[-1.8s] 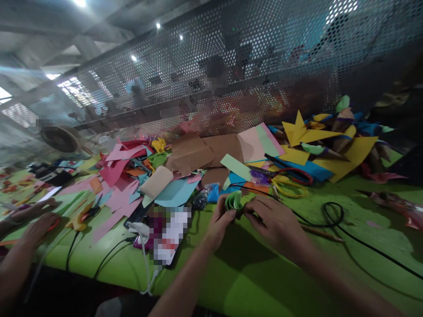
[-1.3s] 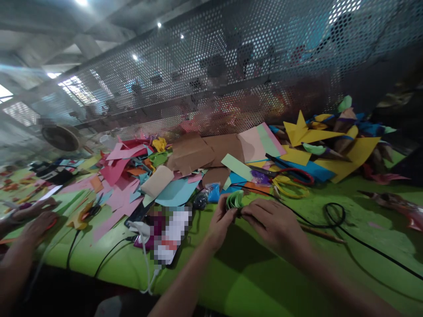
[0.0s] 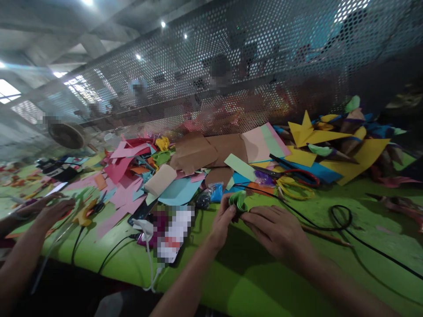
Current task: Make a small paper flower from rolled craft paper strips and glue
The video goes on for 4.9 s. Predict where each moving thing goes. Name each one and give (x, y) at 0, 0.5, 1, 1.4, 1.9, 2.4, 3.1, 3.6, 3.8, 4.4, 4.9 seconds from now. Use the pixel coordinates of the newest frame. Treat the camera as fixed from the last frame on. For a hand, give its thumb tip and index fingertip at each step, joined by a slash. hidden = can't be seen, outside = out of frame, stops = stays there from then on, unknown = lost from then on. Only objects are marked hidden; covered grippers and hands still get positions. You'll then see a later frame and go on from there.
green and brown paper flower: (238, 203) (240, 203) (241, 204) (241, 205) (242, 205) (244, 205) stops
left hand: (234, 205)/(238, 200) (239, 207)/(241, 200) (239, 209)/(242, 200) (239, 209)/(243, 203) (239, 210)/(243, 204) (243, 212)/(244, 203) (244, 213)/(245, 205) (243, 213)/(247, 202) (243, 215)/(247, 203) stops
right hand: (250, 220)/(241, 217) (251, 212)/(246, 213) (254, 212)/(248, 215) (255, 211)/(249, 215) (255, 210)/(251, 214) (256, 212)/(253, 216) (252, 213)/(250, 215) (253, 213)/(253, 216) stops

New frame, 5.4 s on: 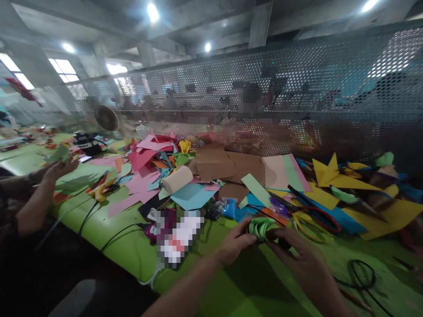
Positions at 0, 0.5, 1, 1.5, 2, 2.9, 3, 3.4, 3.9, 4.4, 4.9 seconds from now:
green and brown paper flower: (262, 229) (261, 228) (262, 230) (263, 232) (266, 239) (255, 240) (256, 242) (255, 243) (255, 241) stops
pink hot glue gun: (417, 273) (417, 273) (417, 273) (417, 273) (417, 273) (417, 273) (417, 273) (417, 273) outside (359, 271) (288, 254)
left hand: (259, 238)/(265, 223) (258, 238)/(263, 224) (262, 242)/(265, 229) (262, 244)/(262, 228) (259, 248)/(262, 230) (255, 235)/(257, 229) (253, 232)/(254, 225) (253, 232)/(254, 224) (252, 231)/(254, 226) stops
right hand: (269, 240)/(268, 239) (271, 238)/(267, 240) (272, 238)/(268, 241) (279, 234)/(273, 231) (279, 249)/(271, 238) (283, 244)/(273, 233) (321, 256)/(311, 244) outside outside (343, 273)/(326, 258) (291, 266)/(292, 266)

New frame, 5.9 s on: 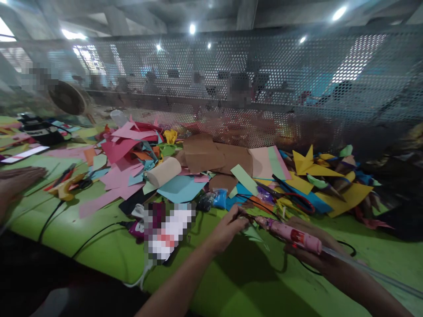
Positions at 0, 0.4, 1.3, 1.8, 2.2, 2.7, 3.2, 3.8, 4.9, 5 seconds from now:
pink hot glue gun: (293, 237) (289, 234) (294, 235) (294, 235) (327, 239) outside (404, 256) (409, 268) stops
right hand: (287, 244)/(287, 244) (282, 242)/(283, 242) (287, 244)/(288, 246) (287, 245)/(283, 241) (313, 247)/(301, 240) outside/(415, 273) (383, 262)/(388, 265) (255, 222)/(264, 231) (257, 224)/(260, 229) (256, 225)/(261, 231)

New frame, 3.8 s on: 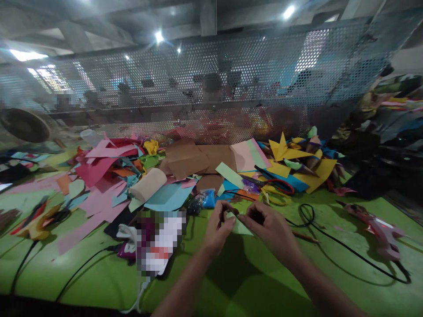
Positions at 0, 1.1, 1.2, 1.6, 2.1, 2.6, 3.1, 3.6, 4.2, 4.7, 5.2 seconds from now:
right hand: (240, 214)/(250, 221) (242, 216)/(247, 220) (242, 217)/(248, 221) (245, 216)/(246, 219) (246, 212)/(246, 218) (245, 206)/(243, 215) (241, 205)/(235, 209) (239, 202)/(236, 210) (238, 204)/(237, 211) (236, 201)/(235, 202) (231, 203)/(235, 208)

